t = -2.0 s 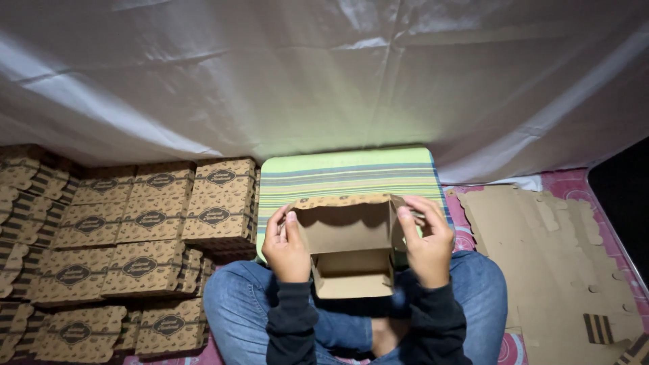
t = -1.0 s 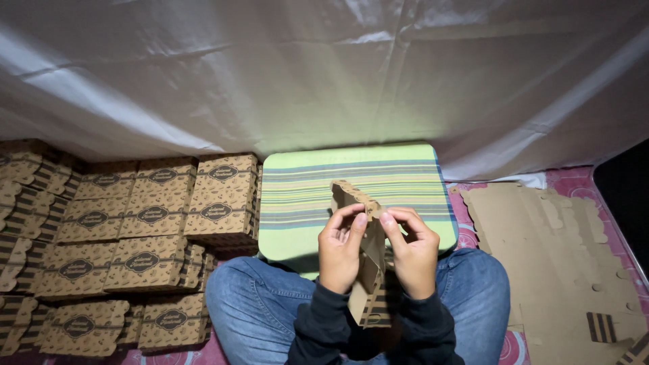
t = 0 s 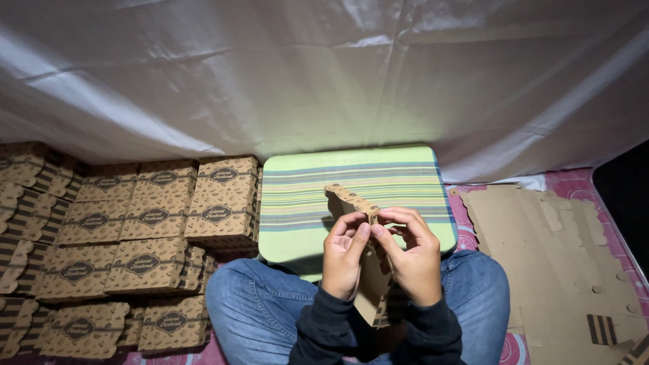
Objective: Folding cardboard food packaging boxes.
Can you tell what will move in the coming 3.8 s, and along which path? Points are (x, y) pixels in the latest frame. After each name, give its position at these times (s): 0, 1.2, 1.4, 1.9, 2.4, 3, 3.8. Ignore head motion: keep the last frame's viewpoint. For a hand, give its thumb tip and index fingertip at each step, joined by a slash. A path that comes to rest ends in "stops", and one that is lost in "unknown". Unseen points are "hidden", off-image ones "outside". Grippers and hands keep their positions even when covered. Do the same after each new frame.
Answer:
printed cardboard food box: (369, 259) (363, 255) (357, 249) (354, 201) (354, 207) (354, 205) (351, 201)
left hand: (366, 228)/(365, 214) (313, 221)/(299, 196) (311, 206)/(307, 186) (310, 164)/(312, 145) (317, 199)/(321, 185) (323, 240)/(328, 226) (329, 238)/(326, 226)
right hand: (376, 228)/(381, 212) (413, 213)/(420, 206) (409, 200)/(414, 195) (398, 155)/(392, 138) (402, 191)/(396, 175) (401, 235)/(390, 214) (390, 233)/(386, 214)

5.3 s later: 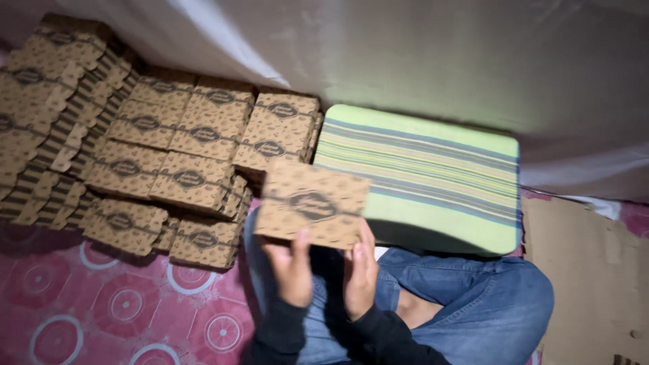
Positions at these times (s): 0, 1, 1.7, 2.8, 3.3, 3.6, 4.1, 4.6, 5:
printed cardboard food box: (312, 205) (188, 235) (196, 226) stops
flat die-cut cardboard box blank: (593, 284) (593, 284) (593, 284) (608, 305) (611, 305) (624, 301) outside (456, 156) (436, 155)
left hand: (303, 231)/(267, 212) (169, 248)/(169, 250) (311, 172)/(302, 153) (402, 173)/(394, 146) (402, 172)/(394, 144) (402, 171)/(394, 144) (397, 170)/(389, 143) (344, 148)/(346, 132) (351, 158)/(349, 135)
right hand: (361, 245)/(358, 219) (397, 229)/(390, 212) (409, 202)/(403, 191) (520, 249)/(541, 247) (566, 253)/(567, 260) (595, 254)/(595, 262) (614, 247)/(628, 250) (409, 198)/(412, 191) (404, 204)/(402, 191)

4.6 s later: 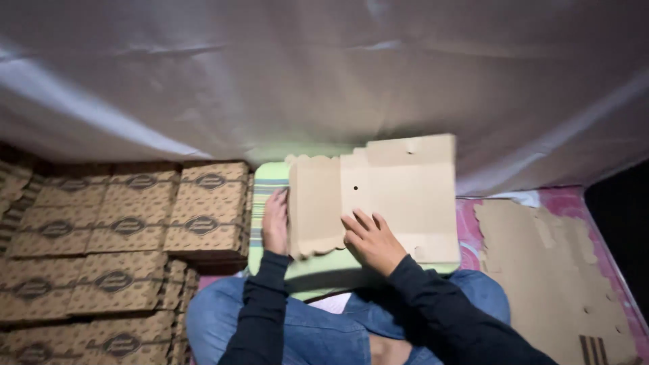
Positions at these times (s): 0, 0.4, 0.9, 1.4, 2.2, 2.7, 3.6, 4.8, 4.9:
flat die-cut cardboard box blank: (372, 201) (357, 205) (356, 207) (341, 213) (347, 211) (344, 211) (337, 214) (320, 216) (319, 217)
left hand: (278, 207)/(277, 190) (288, 214)/(281, 192) (276, 216)/(277, 193) (286, 223)/(271, 202) (324, 229)/(308, 200) (324, 225)/(307, 198) (318, 223)/(297, 196) (330, 214)/(316, 186) (330, 215)/(316, 186)
right hand: (349, 243)/(350, 236) (345, 252)/(340, 238) (419, 224)/(442, 210) (411, 224)/(415, 210) (369, 182)/(388, 158) (384, 255)/(409, 225) (401, 235)/(402, 222) (338, 216)/(351, 188) (336, 199)/(349, 172)

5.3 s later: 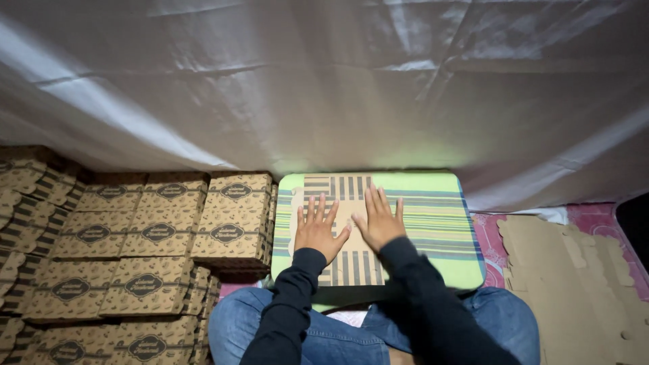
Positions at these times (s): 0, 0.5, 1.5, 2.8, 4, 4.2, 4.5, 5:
flat die-cut cardboard box blank: (340, 230) (337, 229) (342, 232) (382, 225) (386, 228) (384, 230) (380, 231) (405, 229)
left hand: (349, 227)/(336, 199) (349, 227)/(336, 199) (329, 226)/(294, 218) (310, 253)/(312, 240) (315, 259)/(302, 232) (323, 260)/(302, 233) (306, 243)/(302, 237) (411, 240)/(397, 229)
right hand: (354, 215)/(369, 189) (368, 323)/(379, 285) (343, 295)/(341, 263) (372, 233)/(375, 220) (313, 227)/(311, 203) (345, 242)/(344, 216) (414, 239)/(415, 227) (427, 221)/(421, 212)

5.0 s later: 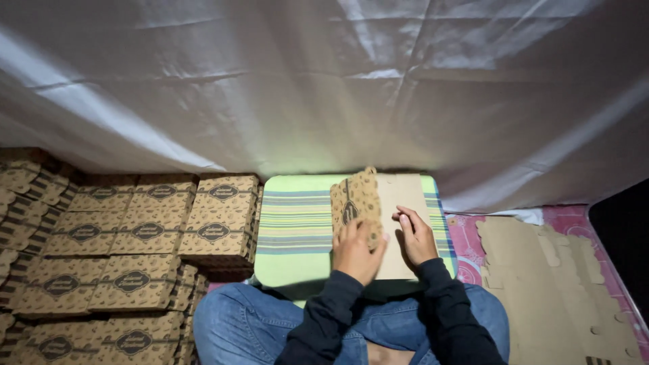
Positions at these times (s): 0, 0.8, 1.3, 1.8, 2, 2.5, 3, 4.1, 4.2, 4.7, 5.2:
flat die-cut cardboard box blank: (380, 225) (379, 225) (381, 223) (381, 223) (381, 223) (381, 223) (381, 227) (359, 223) stops
left hand: (383, 235)/(372, 225) (356, 208)/(338, 185) (360, 264)/(338, 238) (361, 259)/(339, 233) (361, 224)/(340, 203) (362, 239)/(339, 214) (359, 282)/(335, 250) (283, 264)/(273, 237) (279, 266)/(277, 243) (287, 250)/(278, 242) (284, 266)/(286, 253)
right hand: (401, 218)/(396, 210) (379, 233)/(378, 216) (380, 231)/(380, 215) (380, 232)/(379, 216) (380, 231)/(380, 215) (381, 231)/(380, 215) (389, 228)/(391, 213) (398, 225)/(401, 211) (397, 224)/(399, 212) (396, 225)/(397, 218) (394, 226)/(396, 218)

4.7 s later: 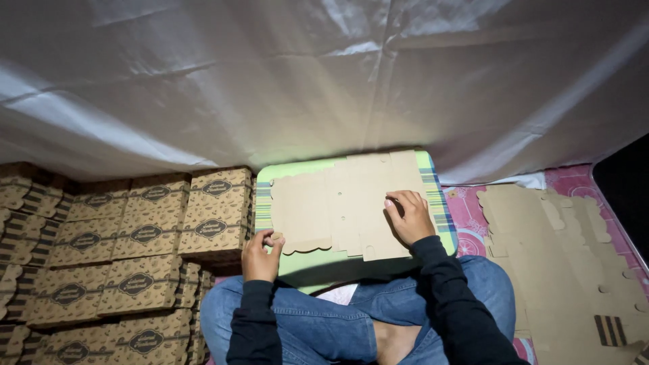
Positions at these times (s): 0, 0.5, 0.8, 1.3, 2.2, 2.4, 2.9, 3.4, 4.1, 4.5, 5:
left hand: (282, 239)/(273, 233) (281, 255)/(281, 242) (286, 246)/(281, 242) (288, 240)/(279, 232) (327, 238)/(317, 232) (326, 246)/(325, 235) (341, 251)/(332, 235) (335, 231)/(328, 225) (355, 230)/(333, 225) (347, 229)/(335, 226) (346, 229)/(334, 226)
right hand: (388, 203)/(389, 196) (386, 205)/(388, 197) (385, 205)/(387, 198) (387, 205)/(388, 197) (388, 206)/(389, 198) (388, 206)/(389, 199) (389, 205)/(389, 199) (387, 205)/(388, 199) (385, 214)/(387, 203) (371, 286)/(371, 274) (360, 251)/(362, 231)

